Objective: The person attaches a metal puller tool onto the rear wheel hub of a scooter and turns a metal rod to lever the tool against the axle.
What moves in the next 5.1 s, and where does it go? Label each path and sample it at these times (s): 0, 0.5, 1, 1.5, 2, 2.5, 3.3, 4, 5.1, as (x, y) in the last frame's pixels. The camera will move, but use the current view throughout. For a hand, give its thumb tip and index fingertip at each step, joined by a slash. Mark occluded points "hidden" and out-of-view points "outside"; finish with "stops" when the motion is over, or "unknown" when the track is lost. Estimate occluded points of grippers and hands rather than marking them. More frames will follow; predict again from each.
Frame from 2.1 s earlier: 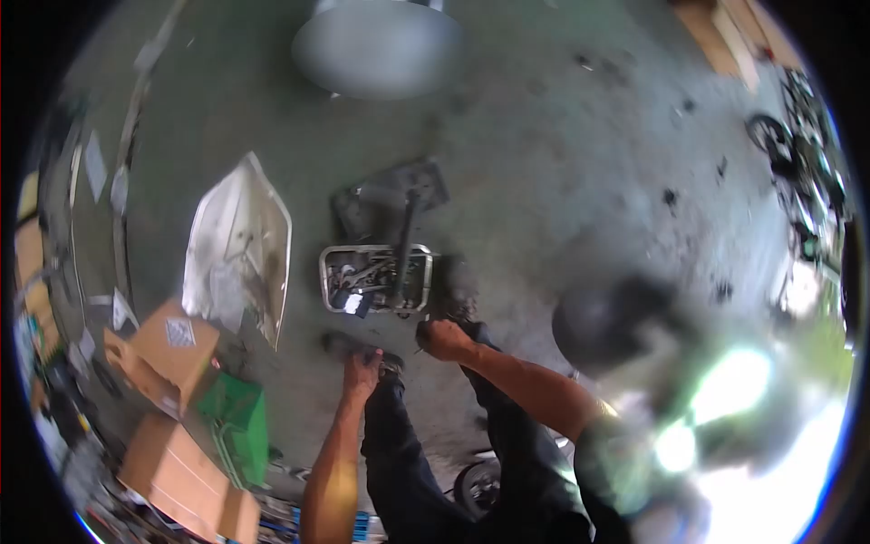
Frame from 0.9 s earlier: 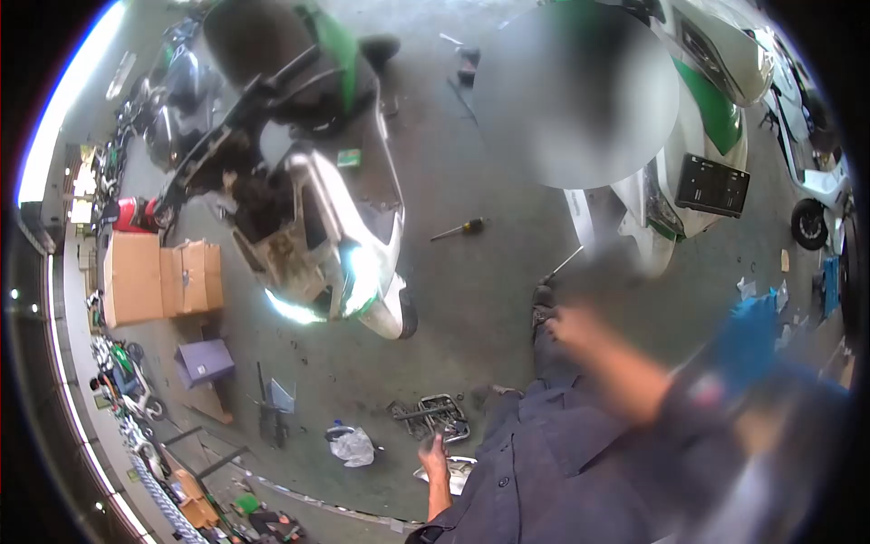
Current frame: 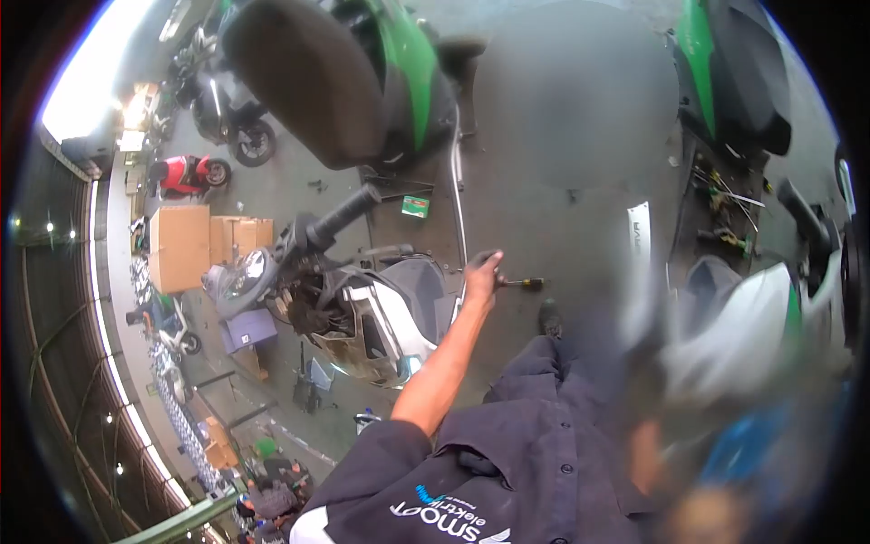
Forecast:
dark metal puller tool: (480, 260) hidden hidden hidden hidden hidden outside outside (434, 31)
left hand: (499, 254)/(500, 254) (460, 184)/(457, 188) (412, 183)/(408, 197) (427, 139)/(423, 146) (432, 7)/(429, 13) unknown
right hand: (637, 416)/(635, 417) (661, 346)/(664, 352) (608, 171)/(618, 180) (653, 103)/(658, 106) unknown

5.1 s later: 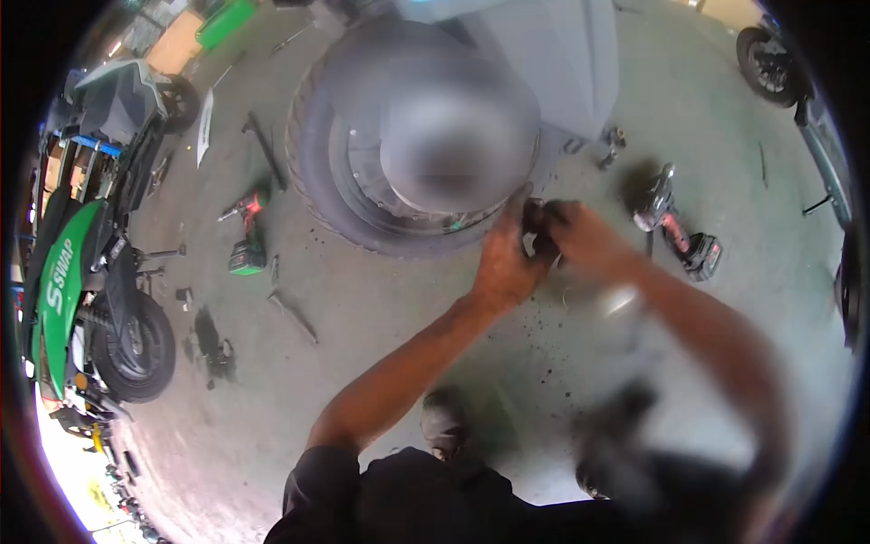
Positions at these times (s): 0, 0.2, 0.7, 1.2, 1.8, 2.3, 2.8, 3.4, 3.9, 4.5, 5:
dark metal puller tool: (530, 222) (495, 229) (485, 219) (490, 212) (487, 207) (485, 212) (483, 212) (478, 213) (485, 207) (483, 207) (483, 215)
bent silver metal rod: (546, 214) (510, 211) (499, 219) (491, 197) (469, 213) (500, 216) (498, 211) (473, 212) (499, 208) (478, 200) (494, 216)
left hand: (552, 240)/(538, 191) (514, 237)/(481, 184) (481, 193)/(495, 194) (478, 183)/(485, 184) (479, 176)/(487, 179) (478, 177)/(494, 182) (475, 174)/(485, 179) stops
right hand: (539, 222)/(538, 218) (514, 224)/(517, 220) (504, 214)/(511, 205) (498, 205)/(513, 184) (461, 213)/(494, 197) (506, 214)/(533, 200) (507, 204)/(522, 191) (482, 199)/(489, 212) (507, 209)/(523, 198) (482, 198)/(503, 202) (495, 204)/(520, 216)

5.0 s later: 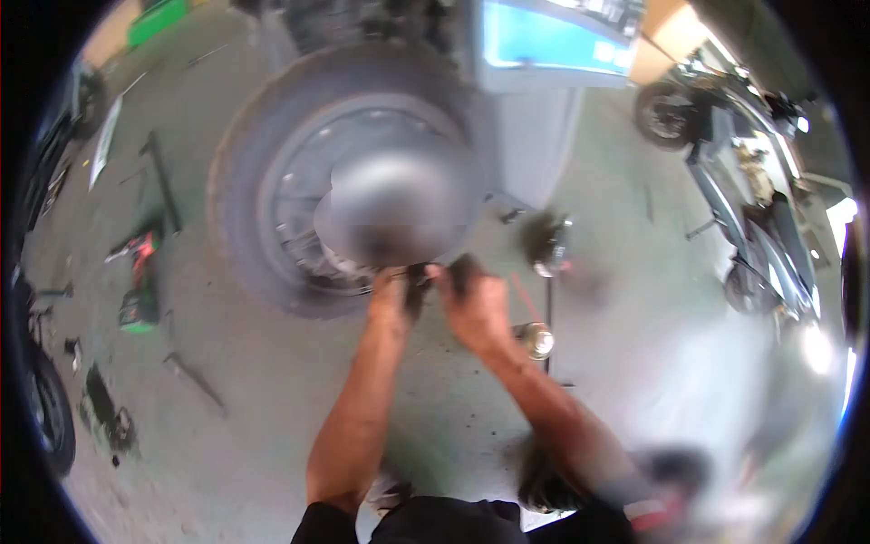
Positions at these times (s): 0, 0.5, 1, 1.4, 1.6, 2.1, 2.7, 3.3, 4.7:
dark metal puller tool: (415, 279) (403, 284) (413, 284) (408, 279) (416, 271) (412, 272) (413, 268) (408, 266) (344, 282)
bent silver metal rod: (430, 280) (432, 281) (435, 281) (426, 277) (435, 265) (422, 266) (435, 260) (419, 271) (416, 268)
left hand: (414, 240)/(414, 239) (405, 242)/(410, 240) (406, 246)/(415, 246) (406, 258)/(410, 253) (413, 250)/(423, 245) (411, 246)/(424, 250) (411, 243)/(416, 248) (410, 244)/(418, 249) (354, 262)/(348, 261)
right hand: (434, 270)/(454, 279) (421, 271)/(445, 261) (444, 269)/(458, 273) (416, 280)/(442, 271) (448, 253)/(439, 270) (428, 262)/(423, 286) (454, 260)/(451, 273) (418, 272)/(432, 273) (404, 283)/(433, 270)

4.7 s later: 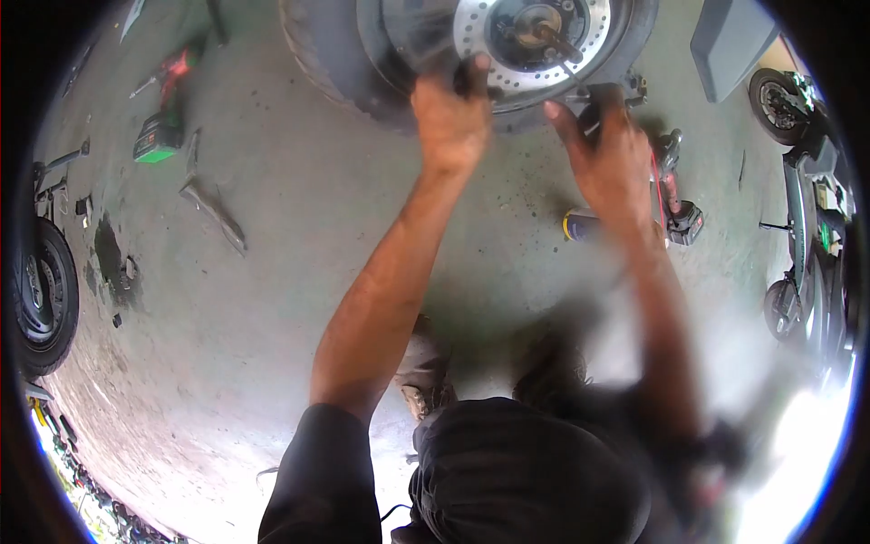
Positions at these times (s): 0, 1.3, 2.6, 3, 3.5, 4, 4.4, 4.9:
dark metal puller tool: (464, 78) (461, 80) (563, 89) (561, 86) (558, 88) (553, 83) (528, 53) (522, 55)
bent silver metal rod: (576, 88) (582, 85) (586, 87) (586, 91) (577, 82) (572, 82) (562, 82) (539, 79)
left hand: (491, 54)/(474, 56) (488, 55)/(472, 56) (567, 69)/(577, 77) (560, 65)/(569, 69) (562, 67)/(569, 72) (569, 70)/(579, 91) (544, 64)/(555, 73) (521, 57)/(539, 57)
right hand: (561, 97)/(590, 102) (598, 75)/(605, 94) (612, 80)/(581, 92) (593, 102)/(617, 113) (576, 88)/(562, 112) (583, 105)/(581, 101) (563, 99)/(566, 86) (542, 98)/(542, 65)

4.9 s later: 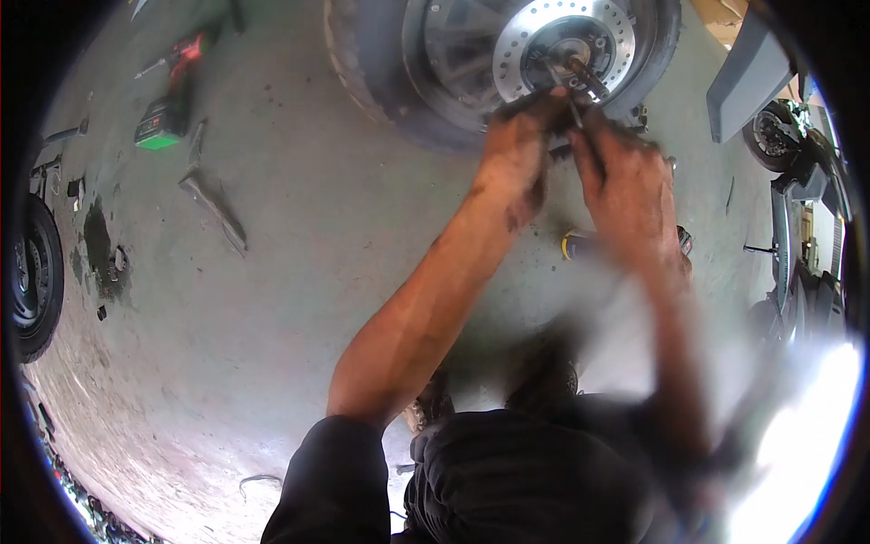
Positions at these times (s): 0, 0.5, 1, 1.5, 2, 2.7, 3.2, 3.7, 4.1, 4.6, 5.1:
bent silver metal rod: (578, 116) (587, 101) (589, 105) (577, 127) (572, 126) (565, 118) (582, 115) (562, 110) (569, 112) (571, 114) (552, 115)
left hand: (563, 93)/(576, 94) (562, 82)/(582, 88) (574, 77)/(579, 88) (568, 73)/(589, 101) (561, 75)/(582, 87) (567, 69)/(583, 97) (559, 69)/(579, 83) (559, 73)/(578, 94) (563, 73)/(576, 88) (564, 69)/(581, 86) (553, 72)/(572, 86)
right hand: (579, 135)/(581, 103) (586, 125)/(590, 116) (601, 122)/(614, 90) (584, 112)/(577, 131) (558, 128)/(578, 97) (585, 132)/(571, 143) (605, 105)/(595, 133) (579, 97)/(558, 127) (578, 102)/(590, 106) (570, 118)/(586, 114) (570, 94)/(585, 93)

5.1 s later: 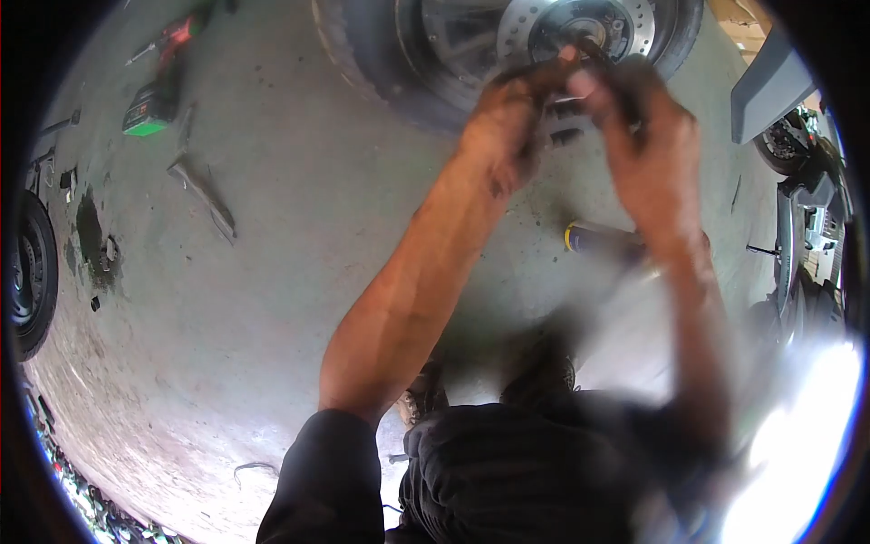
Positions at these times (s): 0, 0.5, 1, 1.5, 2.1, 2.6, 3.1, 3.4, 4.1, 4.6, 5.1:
bent silver metal rod: (565, 101) (575, 99) (588, 98) (601, 96) (590, 93) (578, 99) (596, 87) (607, 96) (585, 91) (567, 108) (572, 102)
left hand: (568, 53)/(587, 70) (572, 49)/(589, 64) (550, 54)/(567, 57) (561, 46)/(577, 48) (571, 43)/(592, 54) (572, 52)/(587, 67) (564, 55)/(584, 68) (574, 50)/(587, 59) (567, 50)/(584, 62) (569, 55)/(589, 74) (570, 50)/(587, 65)
right hand: (589, 78)/(604, 79) (603, 99)/(610, 111) (560, 99)/(604, 85) (587, 123)/(613, 116) (613, 70)/(590, 72) (599, 97)/(574, 118) (612, 85)/(595, 100) (610, 101)/(631, 92) (613, 79)/(596, 95) (565, 98)/(577, 95) (581, 89)/(599, 68)

